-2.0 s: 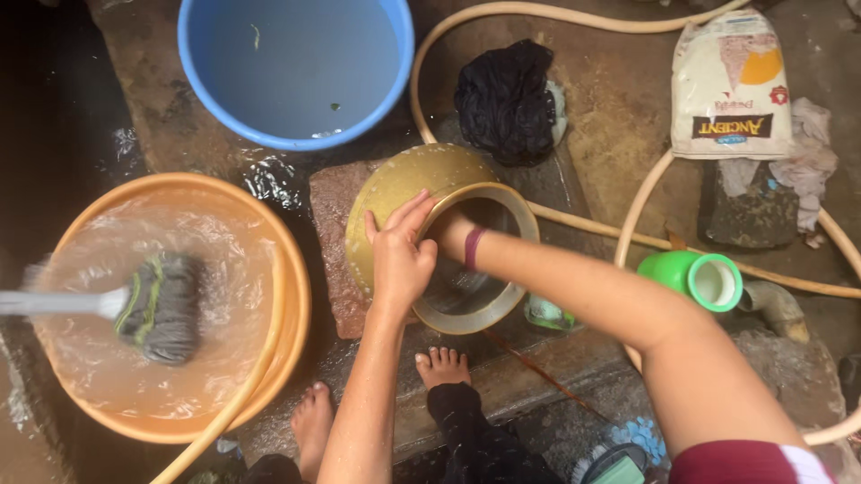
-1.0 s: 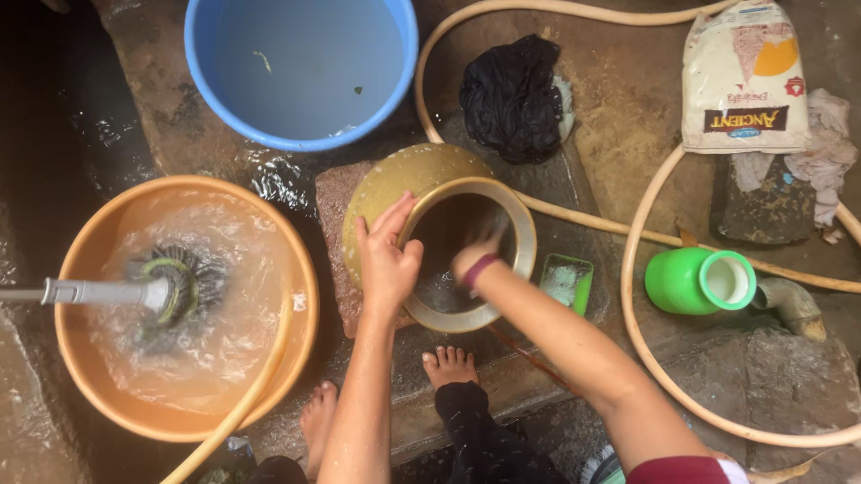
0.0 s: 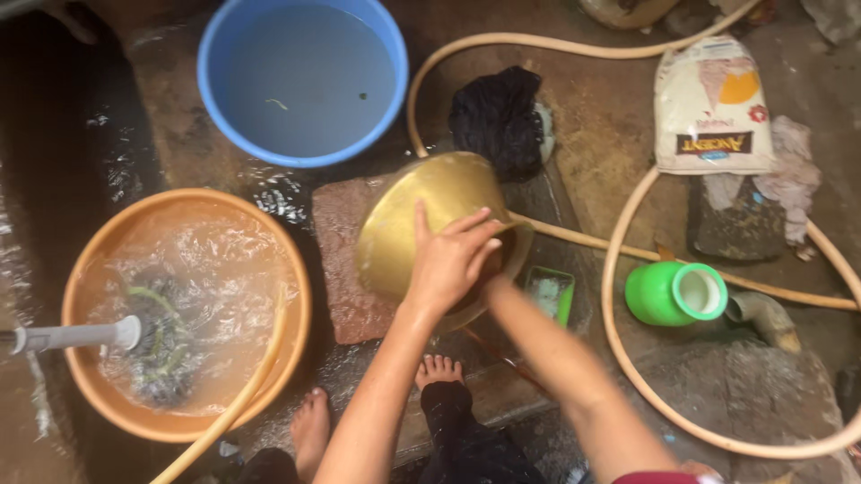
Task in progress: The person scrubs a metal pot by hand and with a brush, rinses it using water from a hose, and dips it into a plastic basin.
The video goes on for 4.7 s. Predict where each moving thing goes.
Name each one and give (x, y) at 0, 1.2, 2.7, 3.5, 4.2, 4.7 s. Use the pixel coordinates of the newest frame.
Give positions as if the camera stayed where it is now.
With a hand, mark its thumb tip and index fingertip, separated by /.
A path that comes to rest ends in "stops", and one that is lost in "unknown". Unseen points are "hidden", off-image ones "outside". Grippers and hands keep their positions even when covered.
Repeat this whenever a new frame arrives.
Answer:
brass pot: (441, 235) (451, 228) (436, 225) (412, 232) (423, 244) (412, 252)
left hand: (495, 245)/(499, 229) (517, 227)/(519, 221) (467, 233)/(501, 206) (454, 219)/(471, 180) (420, 191)/(413, 192) (410, 199)/(398, 174)
right hand: (429, 262)/(429, 245) (420, 285)/(431, 257) (431, 259)/(425, 229) (477, 275)/(464, 265) (553, 293)/(557, 279) (436, 202)/(445, 180)

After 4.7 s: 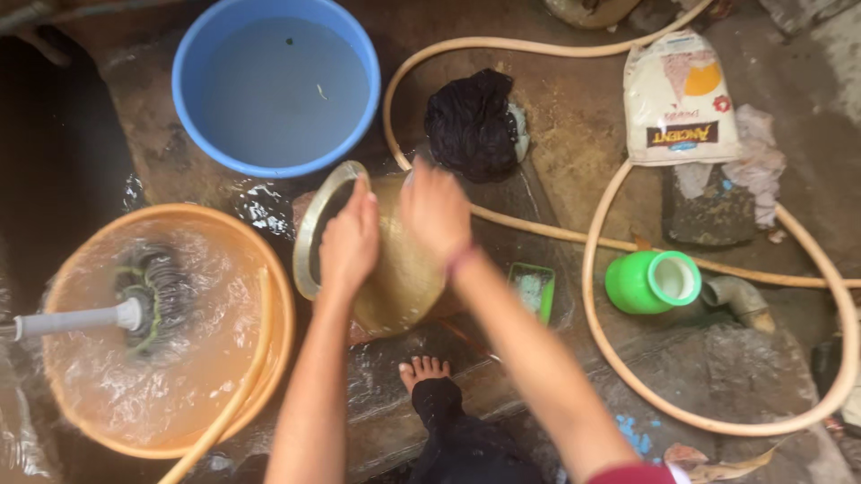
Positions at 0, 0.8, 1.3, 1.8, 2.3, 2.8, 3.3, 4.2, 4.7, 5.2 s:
brass pot: (381, 253) (346, 245) (342, 249) (349, 255) (349, 254) (349, 264) (363, 268) (332, 254) (347, 230) (343, 248)
steel wool scrubber: hidden hidden hidden (339, 197) (315, 205) (317, 203) (318, 202) (375, 297) (417, 294) (449, 292)
left hand: (374, 201)/(363, 176) (366, 224)/(357, 196) (353, 250)/(358, 261) (343, 266)/(350, 289) (322, 263)/(337, 280) (333, 261)/(352, 286) (314, 267)/(333, 290) (291, 254)/(305, 291) (319, 247)/(338, 270) (339, 270)/(349, 297)
right hand: (403, 203)/(411, 180) (372, 231)/(370, 180) (351, 256)/(335, 188) (350, 258)/(328, 184) (325, 256)/(328, 177) (348, 261)/(328, 193) (326, 257)/(328, 198) (388, 294)/(393, 251) (419, 197)/(407, 188) (442, 243)/(434, 209)

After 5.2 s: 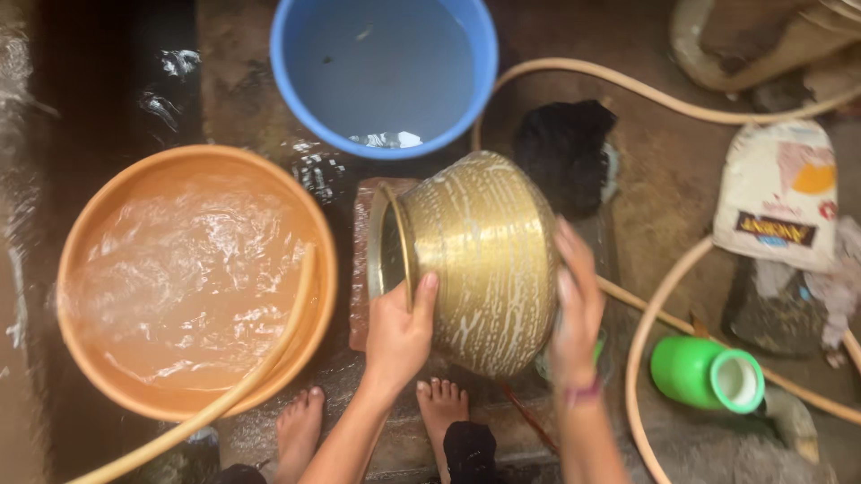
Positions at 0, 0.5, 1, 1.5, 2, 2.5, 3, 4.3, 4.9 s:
brass pot: (465, 263) (447, 263) (476, 254) stops
steel wool scrubber: (526, 330) (542, 330) (573, 340) (590, 331) stops
orange plastic basin: (196, 284) (196, 284) (196, 284) (196, 284) (226, 278) (159, 280) (142, 120) (225, 267) (225, 267)
yellow water hose: (249, 384) (249, 384) (249, 384) (180, 433) outside (149, 442) (209, 400) outside (361, 455)
left hand: (430, 276)/(427, 306) (497, 318)/(476, 306) (435, 352)/(459, 334) (268, 374)/(255, 360) (219, 406)/(209, 423) outside (346, 395)/(340, 373) (303, 402)/(306, 393) (438, 296)/(429, 280)
right hand: (555, 282)/(548, 241) (554, 307)/(561, 276) (569, 350)/(584, 329) (404, 394)/(386, 380) (314, 362)/(317, 357) (268, 327)/(267, 324) (203, 59)/(238, 89) (352, 388)/(353, 381) (379, 380)/(378, 373)

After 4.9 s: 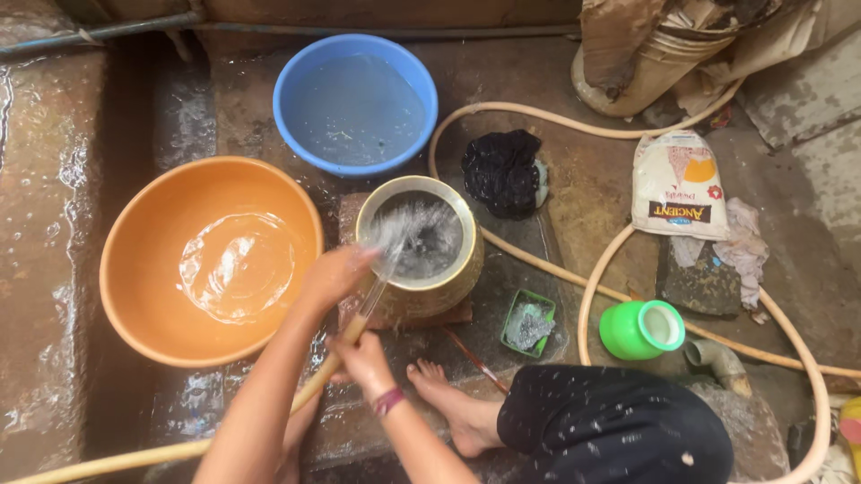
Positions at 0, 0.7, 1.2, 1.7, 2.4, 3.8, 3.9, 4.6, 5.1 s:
brass pot: (417, 247) (412, 236) (395, 239) (400, 235) (416, 225) (405, 256) (407, 257) (404, 254) (419, 239)
yellow water hose: (309, 389) (241, 435) (238, 442) (217, 437) (214, 435) (232, 447) (234, 445) (225, 446) (227, 439)
left hand: (375, 265)/(372, 261) (348, 345)/(330, 370) (349, 350)/(324, 385) (337, 337)/(313, 377) (318, 332)/(300, 375) (334, 334)/(320, 352) (335, 337)/(325, 350) (336, 343)/(327, 355) (331, 335)/(323, 348)
right hand: (330, 339)/(331, 339) (369, 253)/(374, 239) (347, 259)/(360, 235) (384, 270)/(387, 264) (476, 230)/(460, 231) (405, 317)/(400, 315) (402, 318)/(399, 315) (402, 307)/(390, 294) (398, 258)/(405, 260)

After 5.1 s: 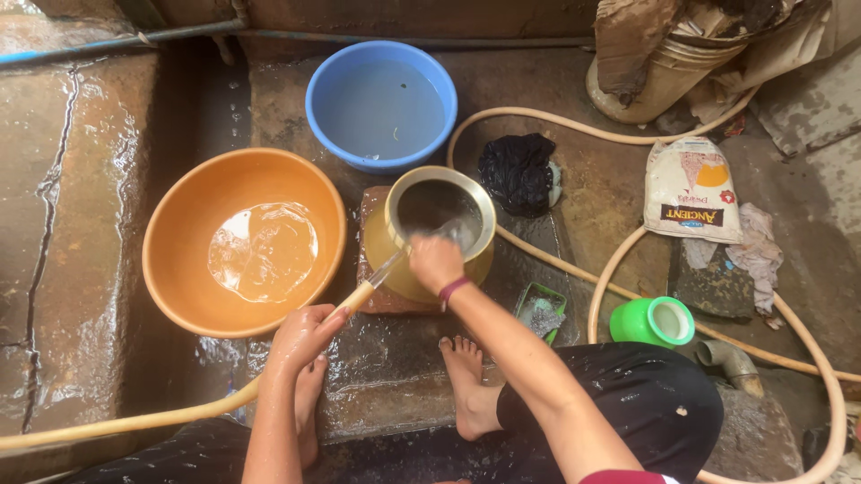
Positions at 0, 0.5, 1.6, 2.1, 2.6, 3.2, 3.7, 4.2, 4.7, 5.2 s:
brass pot: (430, 231) (432, 197) (423, 245) (422, 243) (424, 243) (436, 255) (438, 264) stops
yellow water hose: (249, 391) (244, 409) (264, 397) (269, 396) (265, 399) (362, 284) (357, 287) (358, 301) stops
left hand: (345, 313)/(337, 326) (322, 300)/(318, 327) (361, 308)/(352, 331) (365, 307)/(351, 334) (361, 307)/(349, 338) (356, 290)/(350, 318) (354, 287)/(349, 316) (352, 302)/(344, 333) stops
right hand: (410, 247)/(417, 250) (497, 219)/(480, 213) (414, 287)/(415, 281) (404, 289)/(411, 272) (403, 286)/(414, 267) (423, 263)/(424, 262) (424, 276)/(426, 275) (426, 285)/(429, 284) (415, 287)/(420, 285) (416, 294)/(423, 291)

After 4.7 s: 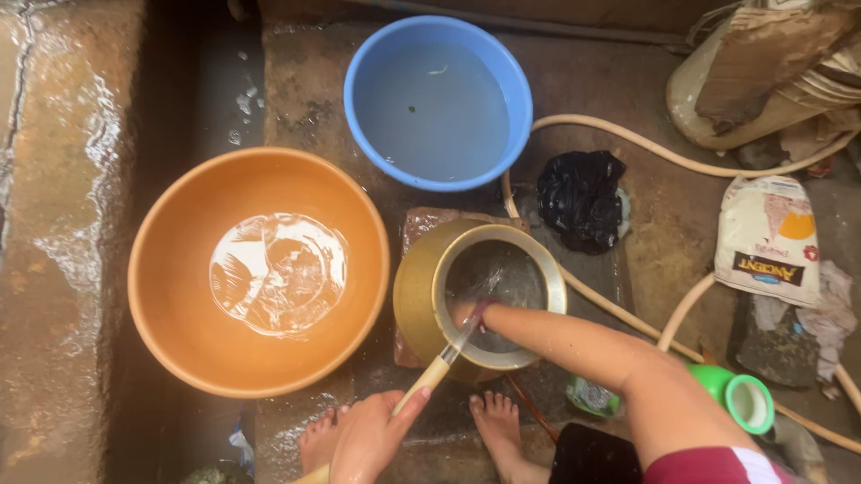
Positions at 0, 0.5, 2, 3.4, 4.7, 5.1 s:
brass pot: (479, 298) (480, 298) (598, 347) (575, 283) (488, 289) (490, 289)
yellow water hose: (429, 378) (423, 384) (333, 480) outside (437, 381) (438, 382)
left hand: (423, 391)/(402, 420) (423, 393)/(408, 415) (439, 393)/(419, 422) (426, 380)/(415, 410) stops
right hand: (456, 317)/(458, 311) (455, 324)/(459, 317) (536, 363)/(546, 333) (581, 347)/(570, 319) (556, 262)/(563, 263) (556, 262)/(562, 256)

